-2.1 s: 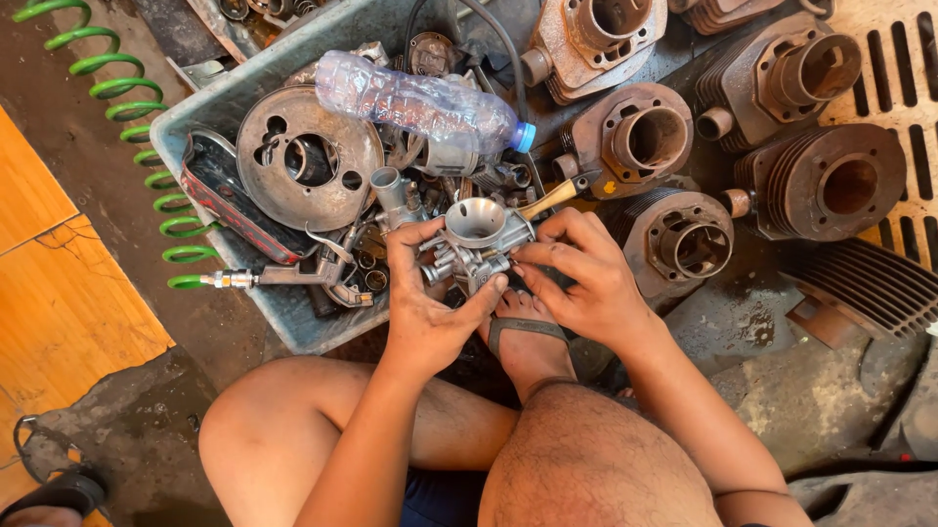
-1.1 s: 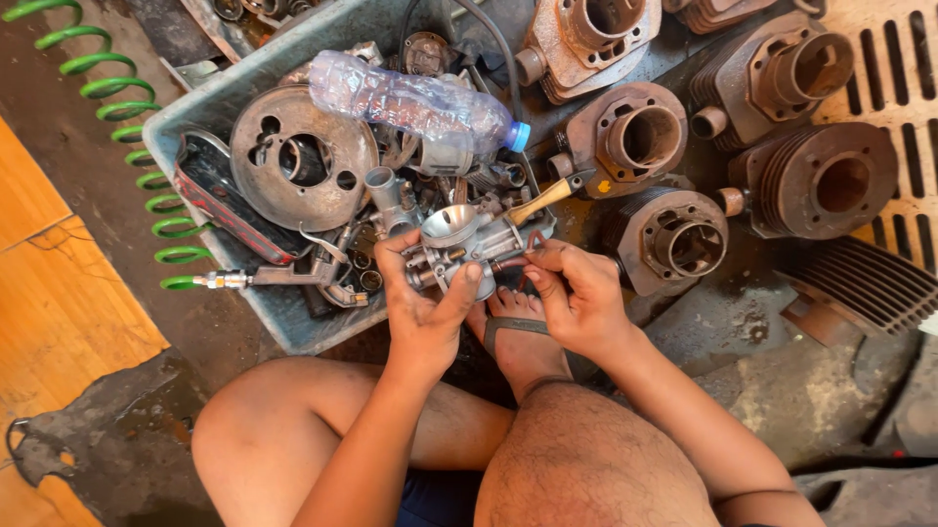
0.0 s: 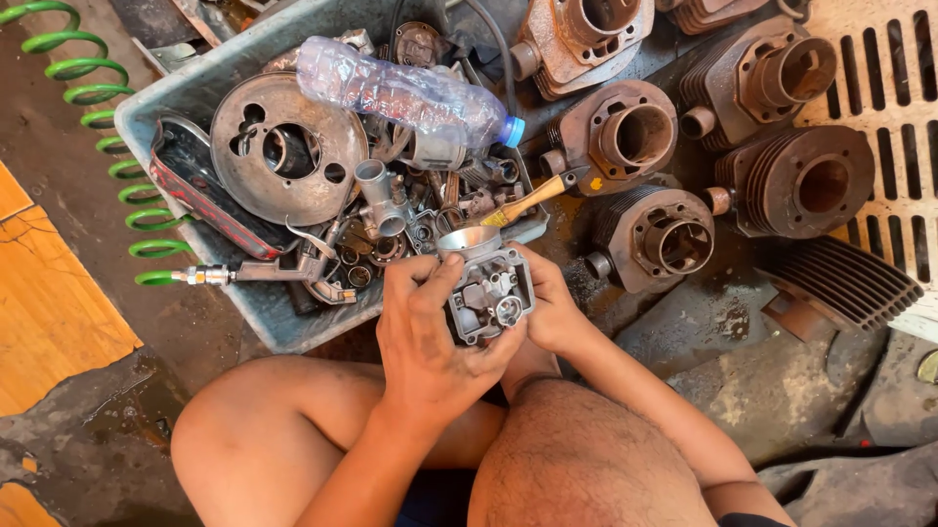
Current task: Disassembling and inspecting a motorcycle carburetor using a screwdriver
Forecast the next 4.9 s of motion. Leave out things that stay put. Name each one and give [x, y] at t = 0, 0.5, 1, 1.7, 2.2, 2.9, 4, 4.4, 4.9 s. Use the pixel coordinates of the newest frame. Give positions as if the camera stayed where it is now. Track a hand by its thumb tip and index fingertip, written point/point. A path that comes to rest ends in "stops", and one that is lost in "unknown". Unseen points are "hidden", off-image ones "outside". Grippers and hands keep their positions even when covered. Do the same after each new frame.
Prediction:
silver metal carburetor: [485, 288] [333, 285] [200, 281] outside [26, 356] [46, 346] [240, 261] [399, 250] [373, 295]
metal air blow gun with green coiled hose: [281, 271] [281, 271] [281, 271] [281, 271] [248, 284] [286, 307] [523, 270] [609, 250] [599, 312]
red rubber carburetor tube: hidden [438, 269] [368, 223] [201, 250] [244, 239] [253, 233] [328, 214] [453, 158] [427, 181]
left hand: [512, 312]/[458, 262] [402, 299]/[281, 234] [265, 256]/[148, 257] [17, 339]/outside [102, 313]/outside [131, 300]/outside [305, 246]/[178, 258] [455, 252]/[364, 215] [428, 305]/[335, 278]
right hand: [492, 272]/[485, 279] [461, 233]/[447, 223] [430, 241]/[425, 224] [334, 265]/[290, 231] [333, 288]/[319, 255] [319, 288]/[338, 268] [558, 262]/[573, 200] [606, 220]/[584, 181] [597, 313]/[563, 278]

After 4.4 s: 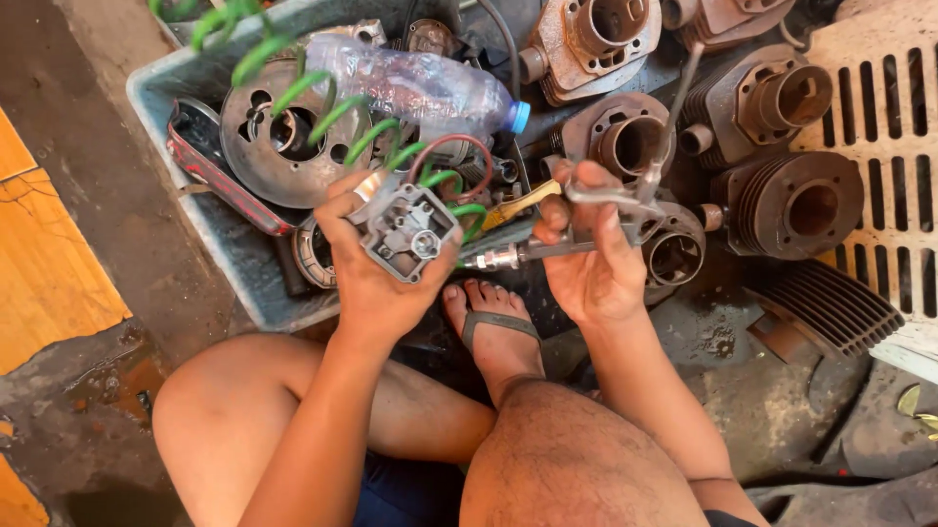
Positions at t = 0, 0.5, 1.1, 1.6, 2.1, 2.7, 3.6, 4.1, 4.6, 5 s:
silver metal carburetor: [402, 227] [372, 266] [367, 225] [381, 227] [391, 228] [393, 228] [394, 229] [394, 229] [396, 231] [406, 251]
metal air blow gun with green coiled hose: [601, 234] [575, 265] [482, 265] [478, 270] [482, 270] [485, 271] [486, 273] [487, 273] [491, 272] [482, 273]
red rubber carburetor tube: [462, 143] [435, 161] [444, 170] [437, 173] [427, 159] [428, 157] [429, 157] [429, 158] [431, 159] [425, 181]
left hand: [455, 235]/[372, 190] [424, 283]/[338, 245] [412, 233]/[344, 199] [419, 242]/[358, 201] [421, 243]/[367, 219] [425, 241]/[370, 220] [425, 247]/[374, 225] [424, 245]/[372, 223] [425, 247]/[371, 223] [437, 280]/[384, 250]
right hand: [603, 216]/[585, 177] [584, 292]/[556, 262] [481, 294]/[499, 281] [479, 290]/[509, 286] [484, 289]/[511, 288] [483, 291]/[510, 290] [485, 291]/[515, 290] [485, 292]/[514, 292] [482, 292]/[517, 291] [484, 296]/[499, 290]

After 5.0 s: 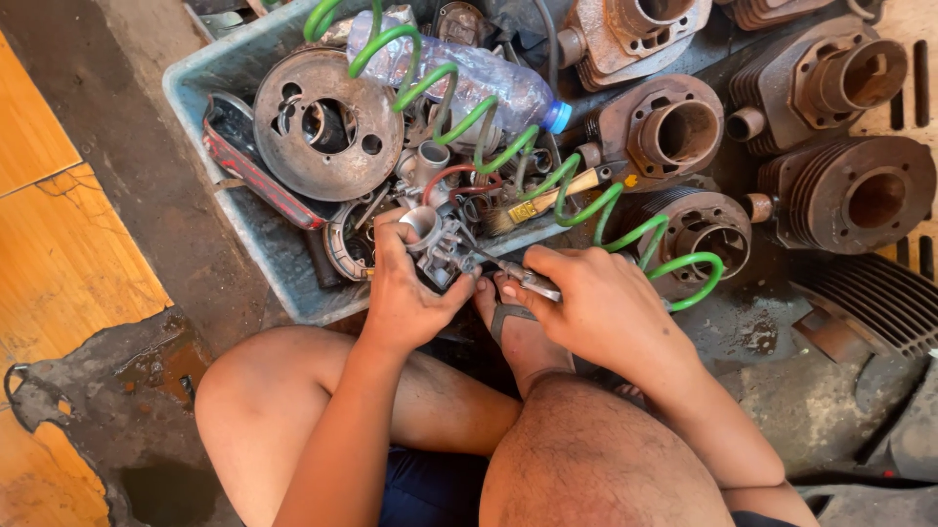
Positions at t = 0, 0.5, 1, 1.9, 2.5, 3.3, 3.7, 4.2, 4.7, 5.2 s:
metal air blow gun with green coiled hose: [531, 280] [523, 285] [524, 285] [523, 286] [524, 289] [518, 295] stops
red rubber carburetor tube: [457, 173] [463, 174] [474, 175] stops
left hand: [469, 275]/[416, 246] [432, 206]/[398, 243] [440, 199]/[459, 196] [461, 204]/[463, 206] [454, 207]/[455, 203] [451, 200]/[457, 196] [450, 203]/[455, 199] [452, 200]/[457, 196] [454, 198]/[458, 193] [453, 201]/[452, 175]
right hand: [520, 294]/[535, 287] [509, 295]/[526, 288] [508, 297]/[523, 290] [511, 298]/[523, 289] [512, 300]/[525, 293] [503, 305]/[514, 293] stops

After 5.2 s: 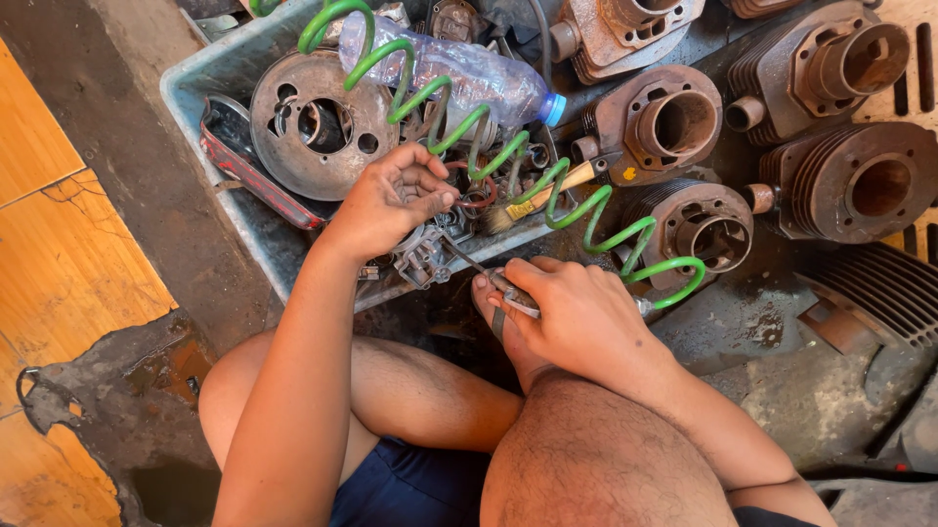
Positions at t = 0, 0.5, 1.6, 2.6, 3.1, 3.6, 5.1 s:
red rubber carburetor tube: [472, 179] [472, 178] [473, 178] [473, 177] [473, 177] [473, 177] [481, 197]

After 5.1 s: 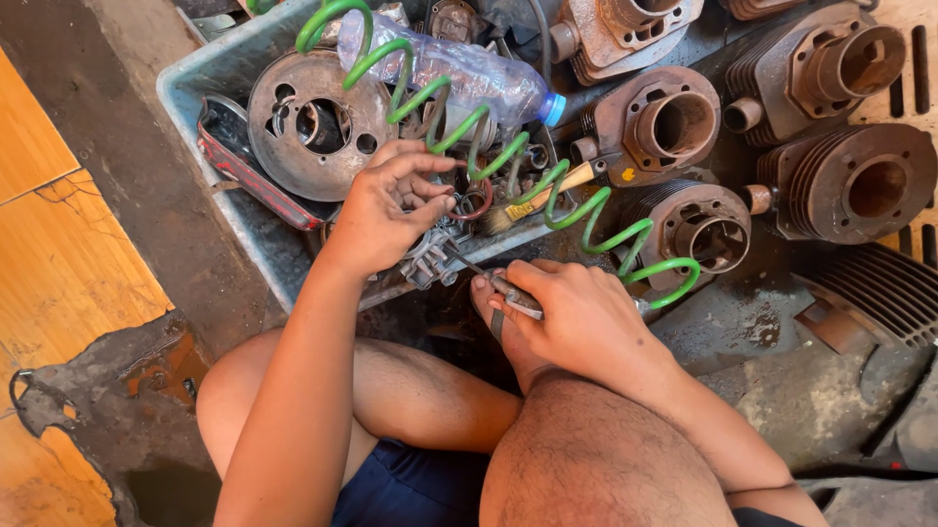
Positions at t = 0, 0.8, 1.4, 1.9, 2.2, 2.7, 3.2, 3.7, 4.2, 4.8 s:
left hand: [444, 198]/[448, 170] [440, 175]/[443, 157] [436, 182]/[440, 169] stops

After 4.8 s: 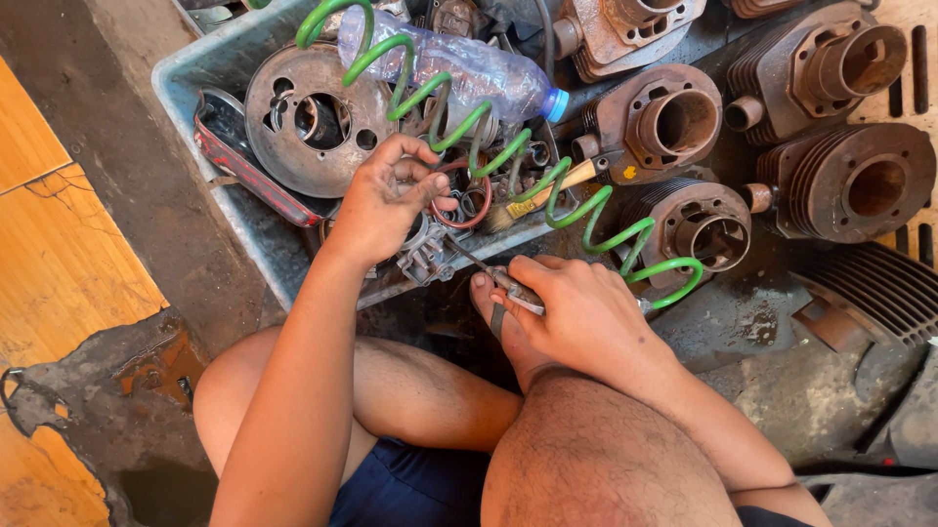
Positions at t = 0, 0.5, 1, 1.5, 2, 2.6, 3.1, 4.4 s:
metal air blow gun with green coiled hose: [514, 288] [516, 289] [516, 289] [516, 289] [525, 297] [544, 288] [524, 297] [525, 305]
red rubber carburetor tube: [479, 212] [480, 212] [480, 213] [480, 213] [481, 215] [480, 215] [451, 203] [465, 188]
left hand: [443, 180]/[435, 160] [444, 179]/[436, 165] [444, 179]/[436, 171] [446, 180]/[435, 168] [448, 180]/[433, 164] [445, 170]/[439, 173] [427, 182]/[412, 175] [425, 172]/[420, 160]
right hand: [502, 300]/[515, 292] [503, 301]/[517, 290] [504, 301]/[517, 293] [504, 300]/[517, 291] [511, 305]/[521, 295] [525, 306]/[539, 293] [502, 307]/[510, 293] [500, 319]/[508, 303]

